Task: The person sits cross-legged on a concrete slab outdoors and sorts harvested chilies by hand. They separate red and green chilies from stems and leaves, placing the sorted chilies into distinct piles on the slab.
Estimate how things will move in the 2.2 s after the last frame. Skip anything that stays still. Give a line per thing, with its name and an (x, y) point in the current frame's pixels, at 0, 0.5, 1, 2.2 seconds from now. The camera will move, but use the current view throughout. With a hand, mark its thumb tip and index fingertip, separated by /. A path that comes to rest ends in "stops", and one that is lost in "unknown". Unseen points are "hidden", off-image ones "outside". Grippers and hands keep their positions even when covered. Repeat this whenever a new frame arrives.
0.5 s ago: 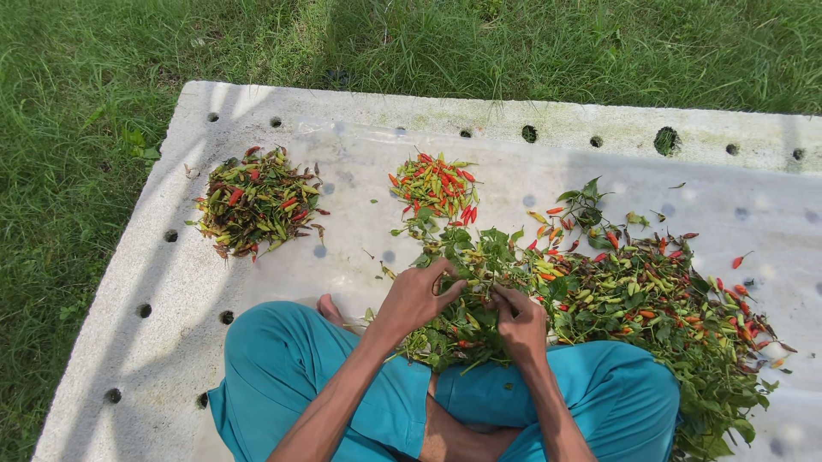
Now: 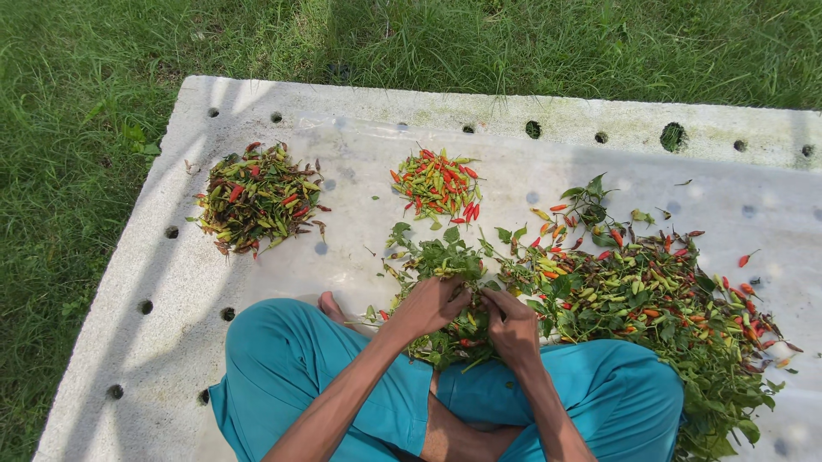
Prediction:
left hand: (472, 296)/(465, 299) (463, 295)/(454, 308) (439, 272)/(457, 261) (457, 276)/(448, 276)

